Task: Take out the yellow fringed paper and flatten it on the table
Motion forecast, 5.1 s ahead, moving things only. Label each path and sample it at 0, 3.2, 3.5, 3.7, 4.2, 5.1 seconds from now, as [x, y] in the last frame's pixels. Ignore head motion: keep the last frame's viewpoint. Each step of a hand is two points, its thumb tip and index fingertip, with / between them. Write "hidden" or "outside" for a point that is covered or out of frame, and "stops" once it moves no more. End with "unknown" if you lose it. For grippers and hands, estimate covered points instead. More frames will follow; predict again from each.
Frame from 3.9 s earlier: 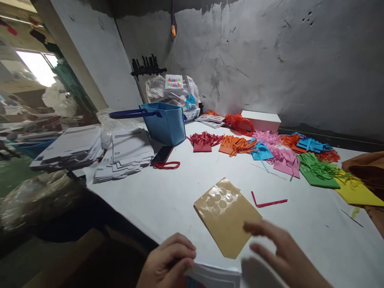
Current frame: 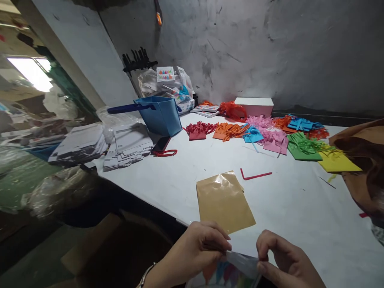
folded stack of yellow fringed paper: [337, 160] [337, 160] [337, 160] [327, 157] [328, 157] [331, 155]

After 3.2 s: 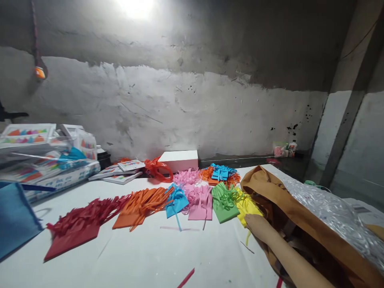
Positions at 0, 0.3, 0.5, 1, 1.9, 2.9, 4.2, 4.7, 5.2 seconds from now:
folded stack of yellow fringed paper: [247, 208] [247, 208] [248, 208] [248, 208] [248, 206] [251, 210] hidden [245, 196] [246, 205]

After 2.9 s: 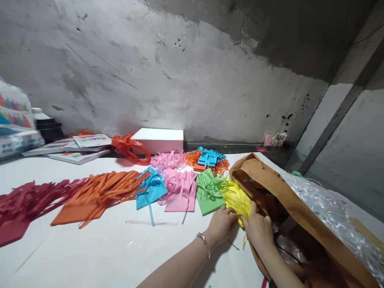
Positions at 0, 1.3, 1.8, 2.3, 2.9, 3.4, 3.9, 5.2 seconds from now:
folded stack of yellow fringed paper: [238, 202] hidden [235, 187] [235, 197] stops

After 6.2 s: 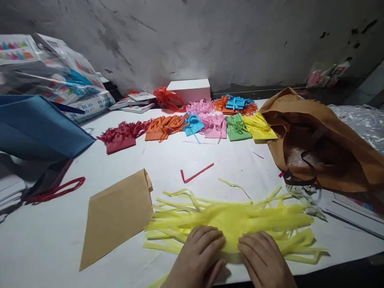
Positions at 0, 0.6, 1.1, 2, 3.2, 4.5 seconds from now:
yellow fringed paper sheets: [231, 227] [229, 229] [227, 231] [223, 231] [228, 236] [226, 237]
left hand: [221, 256]/[228, 245] [210, 240]/[220, 236] [200, 222]/[204, 229] [199, 210]/[209, 206] [210, 214]/[210, 223] [212, 215]/[211, 221]
right hand: [247, 250]/[236, 247] [248, 251]/[234, 246] [241, 223]/[240, 231] [237, 231]/[226, 230] [245, 220]/[238, 216] [238, 223]/[228, 223]

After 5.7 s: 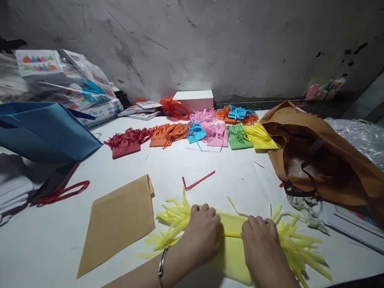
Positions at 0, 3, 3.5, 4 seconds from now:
yellow fringed paper sheets: [233, 250] [267, 245] stops
rolled yellow fringed paper: [232, 226] outside hidden hidden
left hand: [214, 232]/[215, 235] outside unknown

